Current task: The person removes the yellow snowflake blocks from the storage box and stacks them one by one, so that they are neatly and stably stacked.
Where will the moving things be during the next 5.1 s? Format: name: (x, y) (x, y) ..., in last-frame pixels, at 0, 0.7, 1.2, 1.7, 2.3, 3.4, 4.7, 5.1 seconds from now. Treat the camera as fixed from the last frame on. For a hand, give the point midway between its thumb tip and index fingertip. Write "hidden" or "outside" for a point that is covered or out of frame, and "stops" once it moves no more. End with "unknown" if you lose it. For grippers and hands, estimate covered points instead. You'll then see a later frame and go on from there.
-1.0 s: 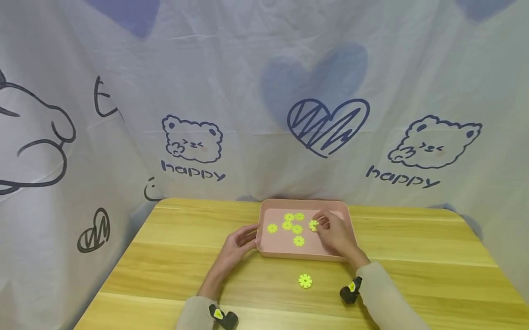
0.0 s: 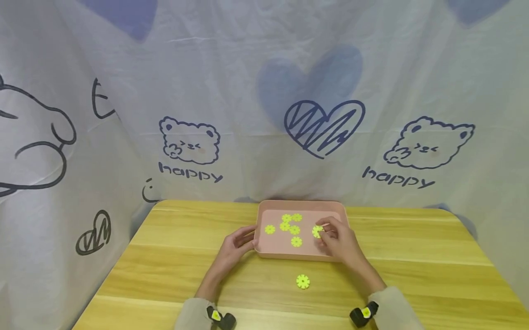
yellow snowflake block: (317, 232) (320, 240) (319, 246) (319, 255) (317, 262) (308, 274) (303, 280) (303, 281)
right hand: (314, 225) (314, 235) (314, 243) (312, 251) (313, 257) (304, 269) (298, 276) (297, 276)

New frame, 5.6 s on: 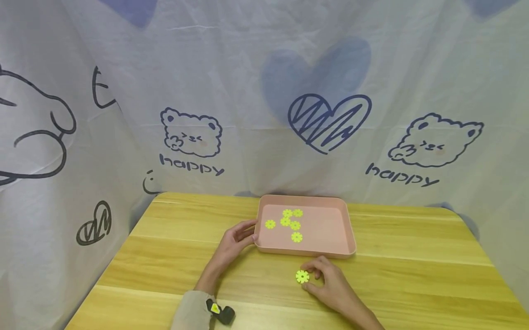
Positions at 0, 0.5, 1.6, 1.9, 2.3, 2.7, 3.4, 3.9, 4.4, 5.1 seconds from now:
yellow snowflake block: (297, 237) (297, 237) (297, 237) (297, 237) (297, 237) (297, 237) (297, 237) (300, 235) (310, 231) (316, 238)
right hand: (297, 271) (297, 271) (297, 271) (297, 271) (300, 261) (300, 236) (294, 234) (300, 229) (306, 224) (312, 231)

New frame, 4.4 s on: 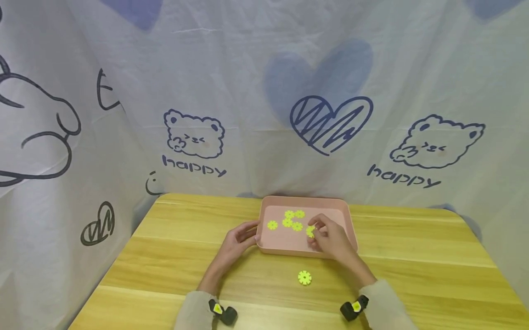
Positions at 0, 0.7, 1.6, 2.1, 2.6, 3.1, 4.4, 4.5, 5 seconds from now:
yellow snowflake block: (312, 232) (318, 239) (320, 248) (319, 250) (317, 252) (315, 254) (308, 269) (307, 271) (306, 274)
right hand: (308, 225) (314, 232) (315, 242) (312, 246) (311, 248) (309, 251) (302, 265) (301, 266) (300, 270)

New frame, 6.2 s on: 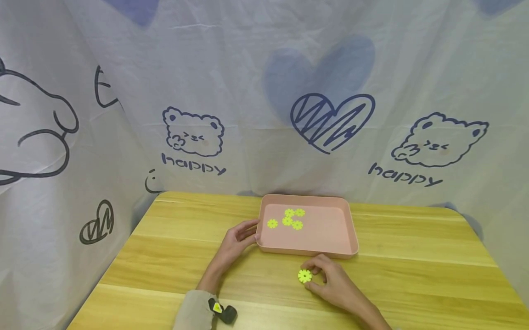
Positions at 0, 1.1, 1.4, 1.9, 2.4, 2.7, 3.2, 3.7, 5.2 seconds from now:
yellow snowflake block: (298, 225) (298, 225) (298, 225) (298, 225) (298, 225) (298, 225) (298, 225) (298, 225) (313, 225)
right hand: (299, 272) (299, 272) (299, 272) (299, 271) (306, 256) (308, 239) (305, 225) (300, 220) (311, 218)

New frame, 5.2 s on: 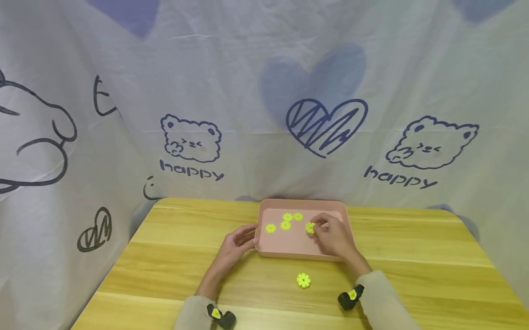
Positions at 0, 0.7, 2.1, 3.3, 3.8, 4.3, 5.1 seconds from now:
yellow snowflake block: (311, 228) (316, 233) (325, 243) (320, 249) (317, 251) (314, 255) (310, 261)
right hand: (309, 222) (313, 226) (319, 239) (315, 246) (311, 248) (309, 251) (303, 257)

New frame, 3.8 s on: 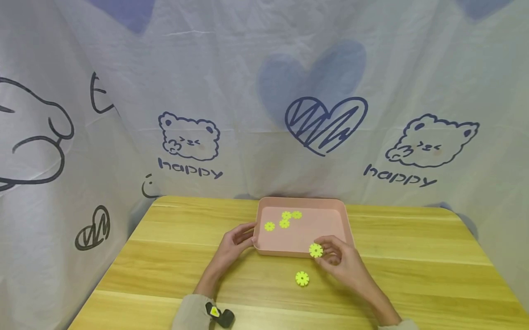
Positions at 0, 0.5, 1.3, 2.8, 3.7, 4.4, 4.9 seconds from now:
yellow snowflake block: (316, 250) (313, 254) (308, 260) (302, 275) stops
right hand: (310, 247) (308, 249) (302, 256) (299, 271) stops

